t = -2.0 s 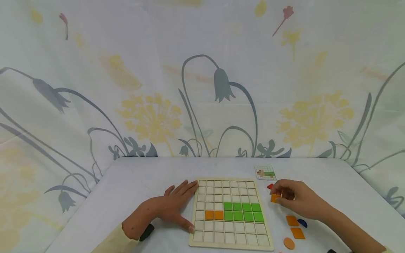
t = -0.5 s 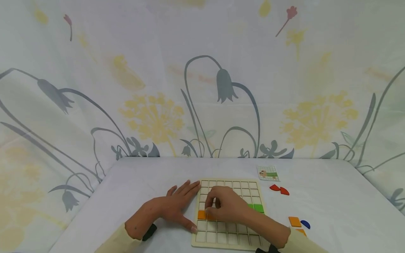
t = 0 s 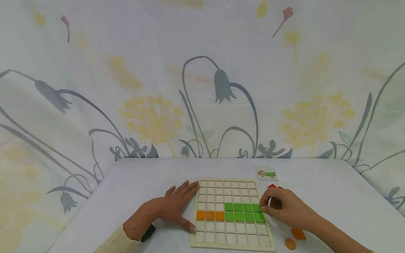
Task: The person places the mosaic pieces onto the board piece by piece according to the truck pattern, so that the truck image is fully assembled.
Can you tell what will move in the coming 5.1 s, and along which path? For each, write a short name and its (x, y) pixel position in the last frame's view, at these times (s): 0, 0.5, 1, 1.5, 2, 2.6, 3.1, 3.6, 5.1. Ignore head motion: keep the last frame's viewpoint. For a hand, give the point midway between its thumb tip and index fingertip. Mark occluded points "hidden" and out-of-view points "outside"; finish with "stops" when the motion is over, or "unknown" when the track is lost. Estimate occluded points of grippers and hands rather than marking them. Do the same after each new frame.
orange square tile: (293, 221) (293, 220) (285, 211) (242, 197) (219, 200) (220, 207) stops
orange square tile: (298, 234) (298, 234) (298, 234) (298, 234) (298, 234) (298, 234) (298, 234) (298, 233) (218, 195)
right hand: (261, 207) (292, 219) (284, 211) (242, 198) (220, 198) (226, 204) (268, 214) (295, 232) (220, 191)

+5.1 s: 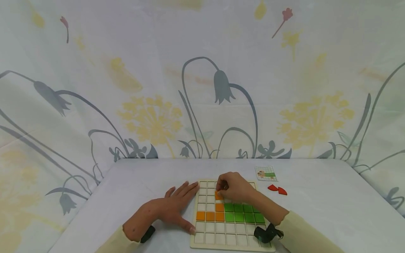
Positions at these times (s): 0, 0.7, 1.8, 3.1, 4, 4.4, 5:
red quarter-circle tile: (273, 188) hidden (271, 186) (209, 196) (211, 199) stops
right hand: (219, 192) (252, 186) (271, 187) (211, 194) (220, 190) (263, 185) (279, 192)

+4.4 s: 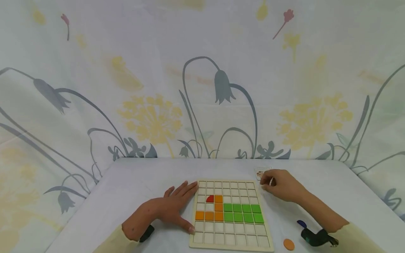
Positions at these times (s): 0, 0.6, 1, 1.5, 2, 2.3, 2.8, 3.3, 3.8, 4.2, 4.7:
red quarter-circle tile: (280, 192) (278, 191) (252, 188) (205, 198) (201, 203) (201, 204) stops
right hand: (262, 186) (278, 193) (252, 187) (209, 194) (201, 200) (202, 200) (202, 204) (201, 207) (212, 198) (264, 203) (300, 221)

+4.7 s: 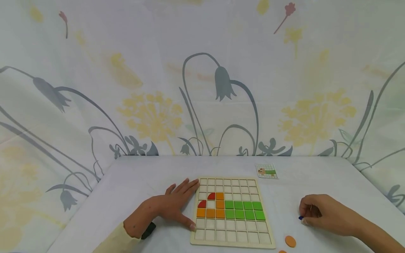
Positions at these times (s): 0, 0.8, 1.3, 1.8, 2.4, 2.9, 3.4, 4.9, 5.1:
blue semicircle tile: (301, 218) (257, 198) (219, 198) (210, 205) stops
orange round tile: (290, 241) (290, 241) (290, 241) (290, 241) (290, 241) (290, 241) (290, 241) (210, 222) (211, 224)
right hand: (302, 218) (257, 198) (221, 197) (211, 203) (213, 200) (255, 215) (288, 238) (210, 219) (211, 221)

